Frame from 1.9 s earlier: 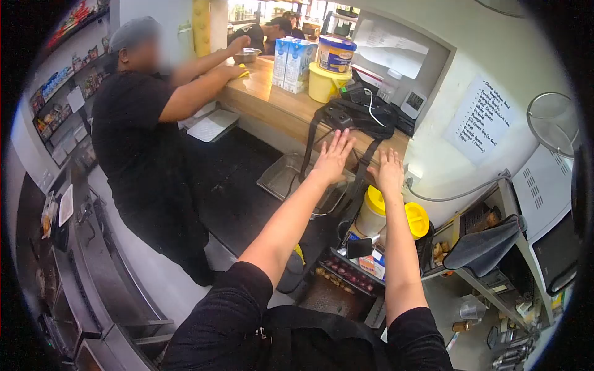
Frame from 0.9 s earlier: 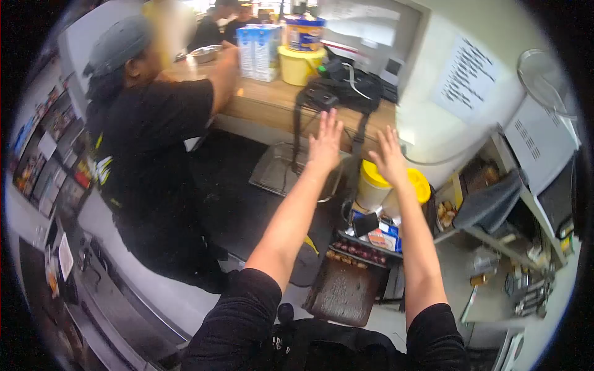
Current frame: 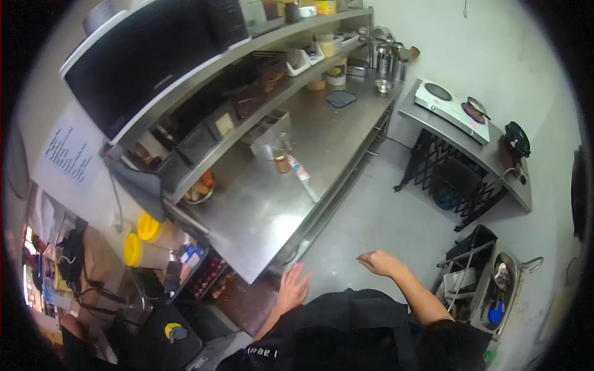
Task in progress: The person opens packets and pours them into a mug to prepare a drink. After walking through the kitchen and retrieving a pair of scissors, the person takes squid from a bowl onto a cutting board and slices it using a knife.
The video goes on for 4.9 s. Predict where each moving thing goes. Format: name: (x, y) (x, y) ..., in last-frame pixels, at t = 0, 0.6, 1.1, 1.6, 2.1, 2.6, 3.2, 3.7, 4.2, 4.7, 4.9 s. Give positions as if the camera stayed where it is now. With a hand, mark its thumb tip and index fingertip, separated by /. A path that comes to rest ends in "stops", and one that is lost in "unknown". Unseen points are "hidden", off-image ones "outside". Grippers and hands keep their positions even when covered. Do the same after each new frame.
black-handled scissors: hidden hidden hidden hidden hidden (329, 47) (350, 69) (347, 80) (347, 104) (372, 185) (370, 214)
left hand: (307, 287)/(310, 272) (335, 180)/(330, 166) (336, 89)/(334, 84) (337, 59)/(334, 57) (349, 76)/(348, 75) (330, 66)/(330, 71) (355, 73)/(346, 70) (357, 77)/(346, 78) (361, 113)/(351, 118) (387, 210)/(378, 212) (390, 234)/(382, 235)
right hand: (362, 262)/(360, 259) (369, 171)/(366, 171) (369, 119)/(367, 118) (358, 88)/(356, 88) (320, 45)/(316, 41) (341, 54)/(337, 49) (359, 75)/(355, 66) (353, 87)/(343, 86) (352, 100)/(345, 114) (384, 187)/(372, 195) (385, 216)/(371, 225)

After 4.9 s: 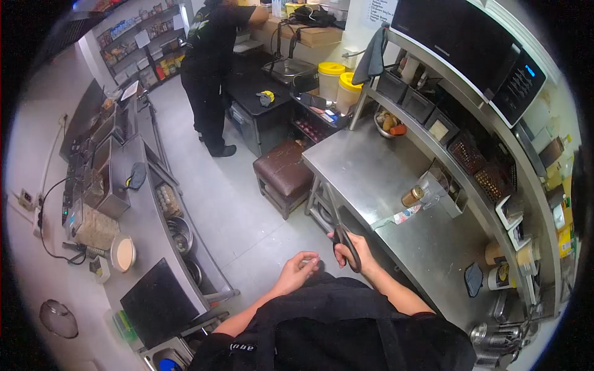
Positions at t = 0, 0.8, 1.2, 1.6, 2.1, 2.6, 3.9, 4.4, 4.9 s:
black-handled scissors: (340, 232) (247, 121) (184, 126) (168, 105) (163, 84) (140, 87) (154, 55) (155, 47) (142, 56)
left hand: (314, 261)/(316, 256) (233, 153)/(235, 153) (179, 123)/(185, 124) (168, 105)/(172, 104) (163, 82)/(165, 83) (142, 87)/(143, 88) (155, 53)/(152, 56) (154, 46)/(152, 48) (144, 53)/(140, 58)
right hand: (333, 246)/(329, 233) (253, 115)/(238, 132) (187, 129)/(186, 120) (174, 105)/(173, 99) (174, 73)/(175, 73) (145, 84)/(140, 81) (156, 55)/(154, 54) (156, 49)/(155, 49) (145, 55)/(141, 56)

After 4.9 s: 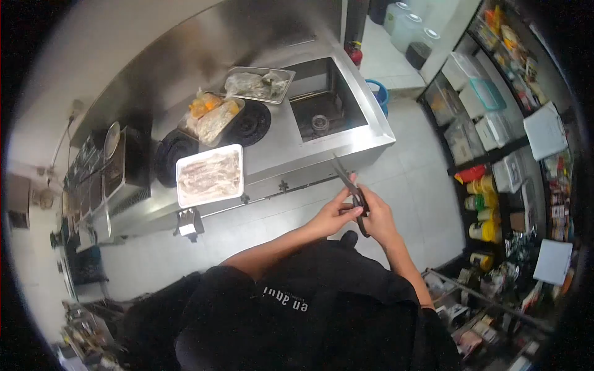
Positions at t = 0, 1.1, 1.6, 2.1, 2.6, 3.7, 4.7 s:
black-handled scissors: (355, 195) (460, 85) (460, 38) outside outside outside outside
left hand: (362, 213)/(355, 180) (463, 98)/(450, 87) (449, 42)/(439, 38) outside outside outside outside
right hand: (355, 213)/(362, 188) (458, 91)/(454, 88) (465, 37)/(452, 42) outside outside outside outside

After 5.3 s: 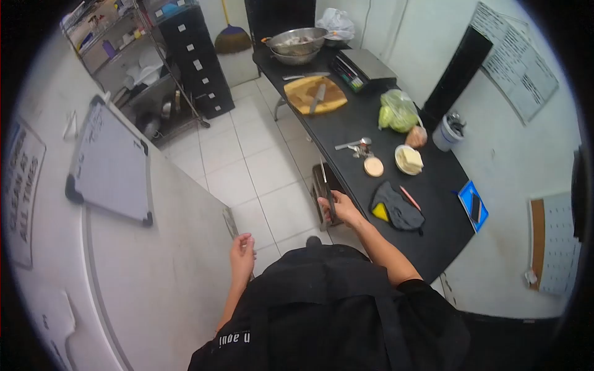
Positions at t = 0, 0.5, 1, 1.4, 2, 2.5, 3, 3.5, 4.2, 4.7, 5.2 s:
black-handled scissors: (329, 193) (331, 119) (352, 117) stops
pale pink squid: hidden hidden (312, 39) (312, 39) (312, 39) (320, 49) (308, 28) (305, 90) (309, 92) (316, 91) (317, 85)
left hand: (251, 239)/(250, 236) (235, 145)/(233, 146) (267, 69)/(265, 67) (290, 84)/(292, 80) (303, 31)/(303, 35) (319, 43)/(314, 45) (311, 23)/(313, 23) (306, 87)/(305, 85) (310, 89)/(309, 89) (315, 88)/(317, 85) (316, 87)/(323, 83)
right hand: (320, 200)/(325, 199) (328, 126)/(336, 123) (344, 118)/(353, 117) (321, 99)/(330, 106) (312, 98)/(324, 96) (314, 104)/(323, 103) (316, 101)/(323, 101) (313, 106)/(324, 103) (318, 95)/(320, 102) (312, 90)/(314, 97) (313, 91)/(315, 97)

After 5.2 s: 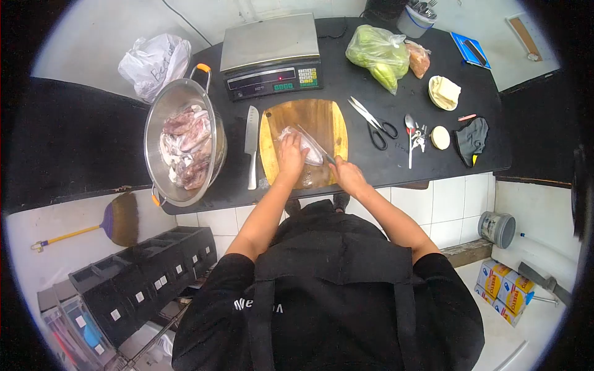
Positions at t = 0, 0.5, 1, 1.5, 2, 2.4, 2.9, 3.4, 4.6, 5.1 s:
black-handled knife: (320, 148) (318, 153) (317, 151) (317, 148) (339, 164) (333, 158) (333, 157) (317, 157) (312, 154) (328, 170)
pale pink squid: (302, 147) (305, 147) (303, 147) (303, 145) (306, 147) (301, 149) (296, 155) stops
left hand: (307, 150)/(301, 135) (309, 150)/(303, 135) (310, 150)/(302, 134) (308, 149)/(300, 132) (299, 154)/(305, 132) (295, 155)/(301, 143) (296, 152)/(286, 143) (295, 159)/(290, 145) stops
right hand: (331, 165)/(339, 165) (331, 169)/(337, 168) (328, 168)/(334, 167) (335, 171)/(337, 168) (355, 189)/(362, 189) (349, 175)/(355, 174) (346, 178)/(352, 177) (330, 174)/(338, 171) (326, 168)/(332, 165) (348, 190)/(351, 188)

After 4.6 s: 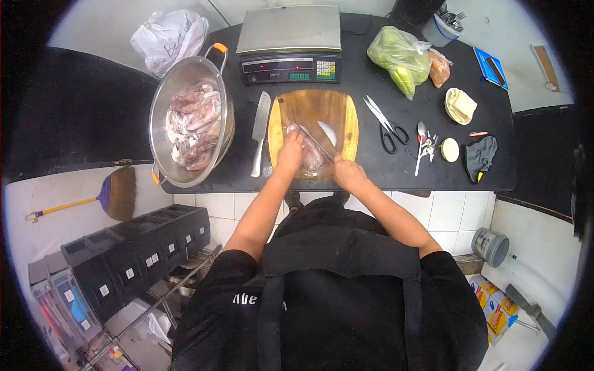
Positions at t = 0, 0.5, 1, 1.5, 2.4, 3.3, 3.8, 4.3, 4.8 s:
black-handled knife: (321, 148) (336, 167) (335, 163) (345, 162) (365, 156) (358, 144) (349, 148) stops
left hand: (306, 150)/(304, 135) (305, 150)/(302, 136) (307, 140)/(305, 136) (306, 136)/(304, 133) (316, 133)/(318, 126) (324, 131)/(323, 128) stops
right hand: (334, 164)/(340, 163) (353, 190)/(356, 188) (351, 185)/(358, 183) (361, 183)/(368, 182) (379, 175)/(387, 182) (371, 164)/(378, 166) (363, 168)/(370, 166) (360, 169)/(367, 167) (358, 166)/(364, 164)

